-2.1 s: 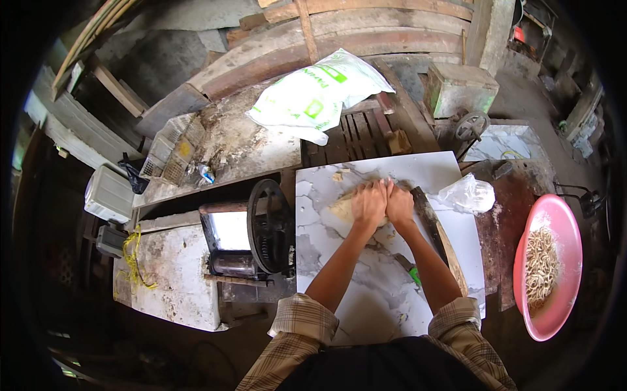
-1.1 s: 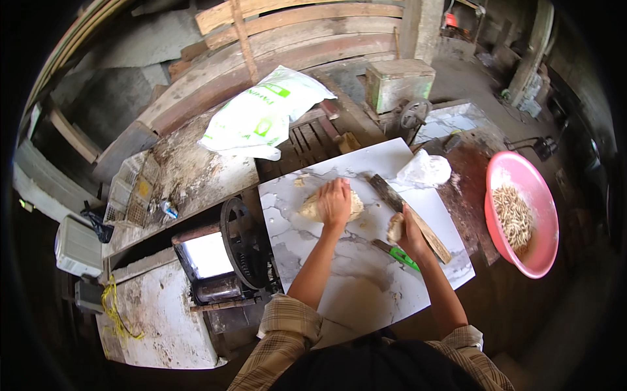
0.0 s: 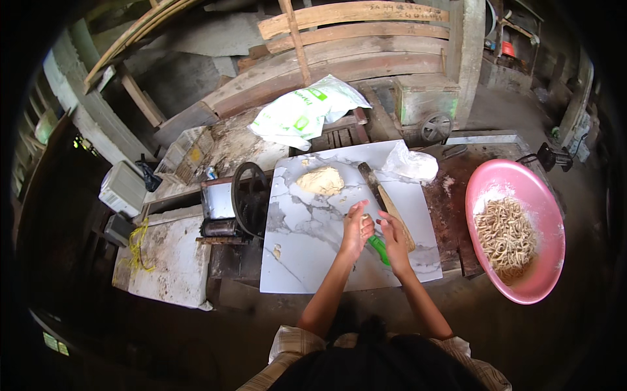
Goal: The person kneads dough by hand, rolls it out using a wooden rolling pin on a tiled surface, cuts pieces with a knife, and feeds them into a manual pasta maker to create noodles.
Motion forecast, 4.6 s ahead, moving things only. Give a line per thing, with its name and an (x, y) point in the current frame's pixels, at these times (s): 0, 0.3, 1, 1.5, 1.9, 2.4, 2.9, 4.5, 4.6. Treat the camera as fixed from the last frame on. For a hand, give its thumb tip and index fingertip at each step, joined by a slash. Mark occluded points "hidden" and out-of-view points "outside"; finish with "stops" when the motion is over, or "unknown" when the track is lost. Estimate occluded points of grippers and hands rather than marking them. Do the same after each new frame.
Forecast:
small dough piece: (365, 224) (358, 228) (337, 238) (333, 234) (331, 230) hidden hidden (290, 264) (297, 264)
left hand: (355, 201)/(366, 210) (344, 220)/(356, 212) (322, 218)/(326, 203) (304, 216)/(314, 230) (289, 214)/(330, 209) (322, 210)/(323, 193) (295, 207)/(309, 198) (268, 214)/(311, 205) (277, 219)/(319, 215)
right hand: (381, 223)/(380, 214) (359, 222)/(356, 218) (346, 210)/(336, 223) (354, 219)/(357, 209) (336, 214)/(327, 224) (333, 212)/(331, 203) (320, 233)/(317, 212) (285, 262)/(279, 232) (285, 255)/(279, 226)

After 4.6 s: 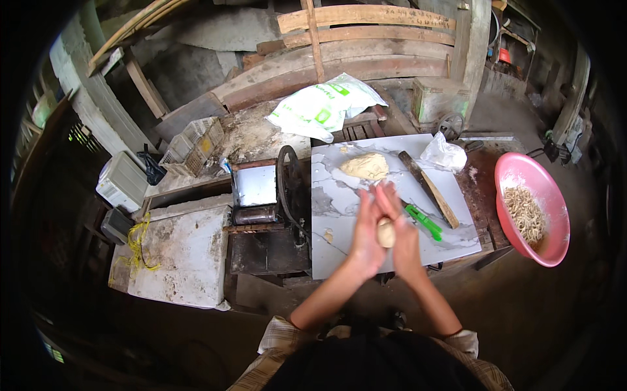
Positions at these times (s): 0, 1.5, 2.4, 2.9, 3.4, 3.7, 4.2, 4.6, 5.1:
small dough piece: (386, 234) (383, 234) (389, 210) (388, 214) (369, 222) (370, 221) stops
green utility knife: (420, 218) (420, 218) (420, 218) (420, 218) (420, 218) (420, 218) (420, 218) (416, 213) (445, 193)
left hand: (362, 190)/(390, 190) (376, 214)/(384, 212) (381, 207)/(384, 198) (383, 213)/(380, 207) (365, 229)/(358, 214) (378, 244)/(374, 222) (378, 239)/(376, 215) (406, 228)/(409, 211) (437, 199)/(444, 189)
right hand: (389, 220)/(377, 193) (401, 208)/(397, 196) (387, 214)/(388, 198) (392, 207)/(389, 205) (384, 226)/(380, 212) (383, 241)/(379, 222) (383, 238)/(380, 218) (420, 227)/(424, 211) (441, 206)/(448, 192)

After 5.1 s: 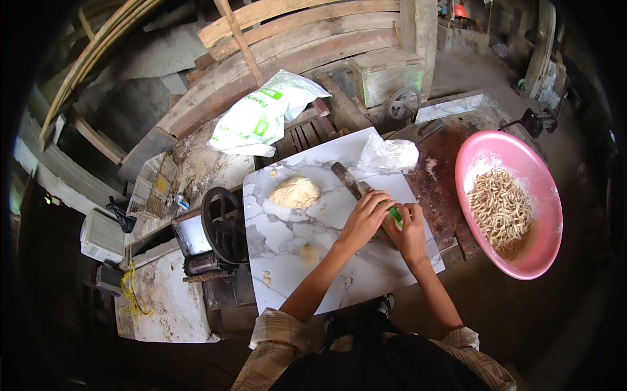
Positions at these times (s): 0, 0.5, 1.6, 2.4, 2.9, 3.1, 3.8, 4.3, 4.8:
wooden rolling pin: (364, 201) (364, 201) (336, 242) (331, 249) (333, 246) (332, 246) (334, 248) (334, 248) (334, 256)
green utility knife: (392, 211) (403, 205) stops
left hand: (386, 216)/(393, 203) (388, 205)/(397, 193) (287, 229)/(287, 235) (293, 225)/(275, 215) (292, 226)/(272, 215) (294, 232)/(274, 221) (299, 231)/(277, 218) (299, 232)/(281, 216) (304, 255)/(293, 236)
right hand: (393, 222)/(398, 205) (396, 214)/(400, 198) (321, 228)/(337, 232) (322, 223)/(335, 200) (321, 217)/(338, 193) (321, 229)/(339, 205) (324, 226)/(343, 204) (325, 227)/(342, 204) (323, 252)/(334, 225)

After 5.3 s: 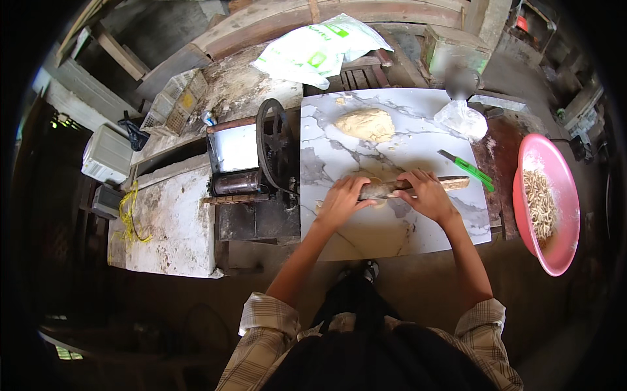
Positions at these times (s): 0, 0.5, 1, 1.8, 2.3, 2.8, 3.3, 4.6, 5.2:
wooden rolling pin: (404, 187) (401, 187) (401, 186) (402, 193) (405, 194) (405, 196) (400, 205) stops
left hand: (374, 202)/(368, 181) (350, 151)/(325, 143) (344, 154)/(316, 146) (357, 184)/(335, 171) (358, 188)/(344, 175) (356, 191)/(346, 175) (349, 201)/(346, 182) (356, 185)/(340, 163) (362, 172)/(346, 150)
right hand: (399, 193)/(402, 180) (388, 167)/(394, 165) (385, 159)/(403, 135) (389, 180)/(401, 157) (389, 185)/(397, 170) (386, 189)/(394, 172) (395, 218)/(394, 198) (393, 192)/(405, 180) (395, 191)/(410, 177)

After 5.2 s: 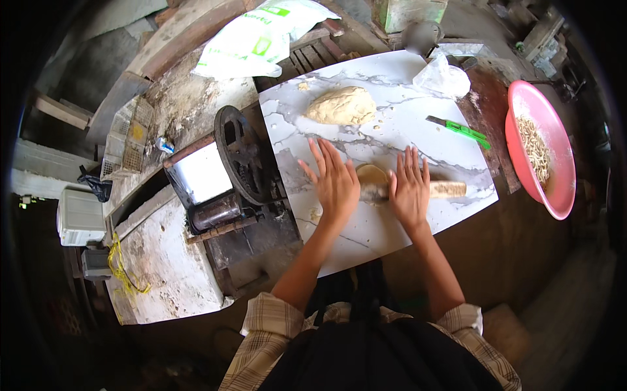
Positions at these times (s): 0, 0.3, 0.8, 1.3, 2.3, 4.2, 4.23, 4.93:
wooden rolling pin: (398, 191) (396, 195) (395, 183) (397, 193) (389, 170) (393, 177) (394, 178) (391, 171)
left hand: (349, 161)/(324, 142) (350, 165)/(324, 145) (354, 155)/(330, 134) (360, 205)/(355, 190) (337, 149)/(303, 138) (352, 187)/(327, 172) (355, 193)/(330, 177) (346, 167)/(323, 150)
right hand: (390, 172)/(401, 153) (391, 179)/(404, 159) (388, 167)/(400, 147) (400, 203)/(394, 184) (380, 151)/(385, 129) (387, 167)/(387, 147) (389, 172)/(389, 152) (384, 149)/(384, 137)

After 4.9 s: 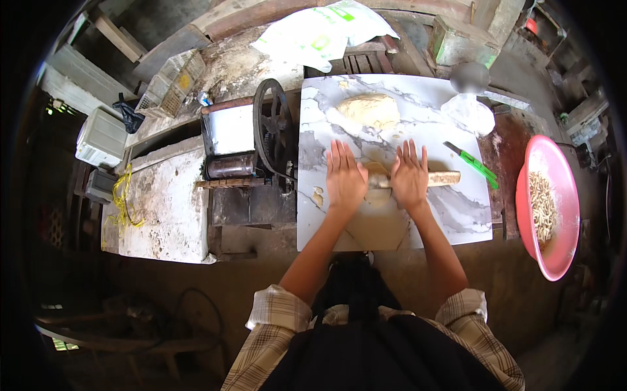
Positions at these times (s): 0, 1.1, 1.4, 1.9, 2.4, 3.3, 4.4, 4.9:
wooden rolling pin: (397, 180) (396, 190) (397, 208) (396, 207) (398, 199) (390, 183) (396, 189) (396, 173)
left hand: (358, 163)/(342, 142) (356, 177)/(345, 157) (368, 219)/(357, 195) (358, 205)/(354, 195) (353, 192)/(338, 172) (341, 154)/(324, 137) (352, 176)/(348, 185) (353, 141)/(322, 128)
right hand: (396, 159)/(400, 149) (387, 179)/(396, 160) (395, 218)/(394, 194) (396, 199)/(400, 184) (390, 176)/(399, 158) (382, 141)/(395, 133) (398, 163)/(403, 170) (381, 137)/(395, 119)

